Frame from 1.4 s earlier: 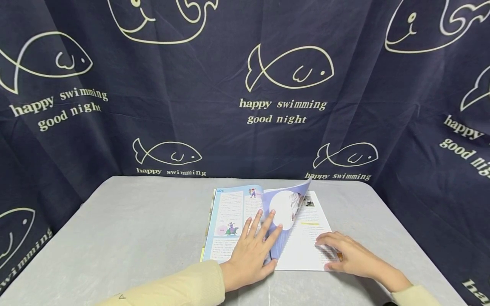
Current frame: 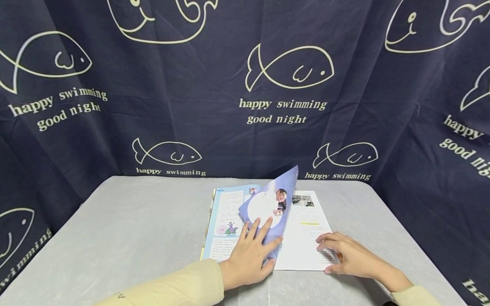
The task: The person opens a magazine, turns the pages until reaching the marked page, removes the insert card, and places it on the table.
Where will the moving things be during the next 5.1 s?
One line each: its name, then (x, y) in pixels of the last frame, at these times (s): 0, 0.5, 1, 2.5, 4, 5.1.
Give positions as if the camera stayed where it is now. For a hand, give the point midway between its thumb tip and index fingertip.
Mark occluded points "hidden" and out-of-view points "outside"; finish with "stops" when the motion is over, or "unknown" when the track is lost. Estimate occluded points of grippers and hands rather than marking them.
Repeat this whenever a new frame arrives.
right hand: (327, 263) (327, 264) (326, 263) (334, 251) (331, 237) (330, 230)

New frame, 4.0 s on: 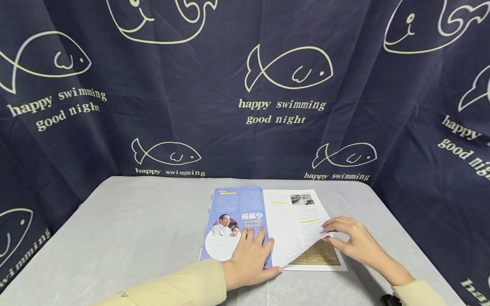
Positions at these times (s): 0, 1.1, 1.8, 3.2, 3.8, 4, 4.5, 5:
right hand: (330, 237) (329, 230) (331, 222) (316, 226) (311, 221) (311, 219) (308, 215) (304, 214)

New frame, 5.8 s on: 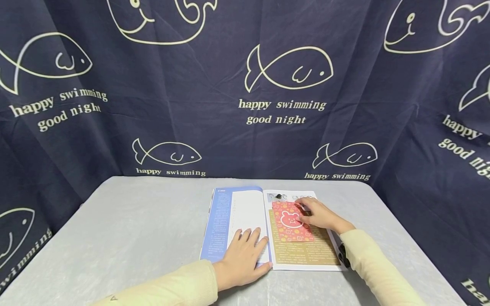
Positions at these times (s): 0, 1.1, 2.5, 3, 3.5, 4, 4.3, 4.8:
right hand: (302, 211) (302, 211) (302, 211) (303, 207) (305, 208) (308, 207) (309, 205) (310, 204)

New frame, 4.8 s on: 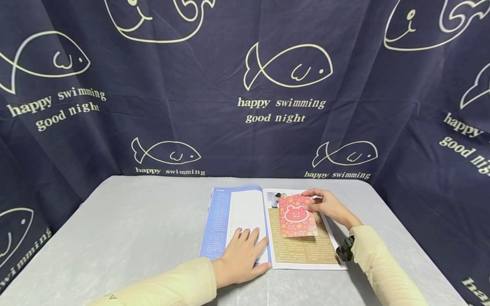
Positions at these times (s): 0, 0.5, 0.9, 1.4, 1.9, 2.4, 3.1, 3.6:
red card with bear picture: (297, 215) (300, 213) (307, 212) (318, 214) (332, 216) (345, 218) (353, 224) (351, 225)
right hand: (309, 203) (314, 199) (320, 197) (331, 200) (346, 203) (357, 205) (363, 210) (361, 209)

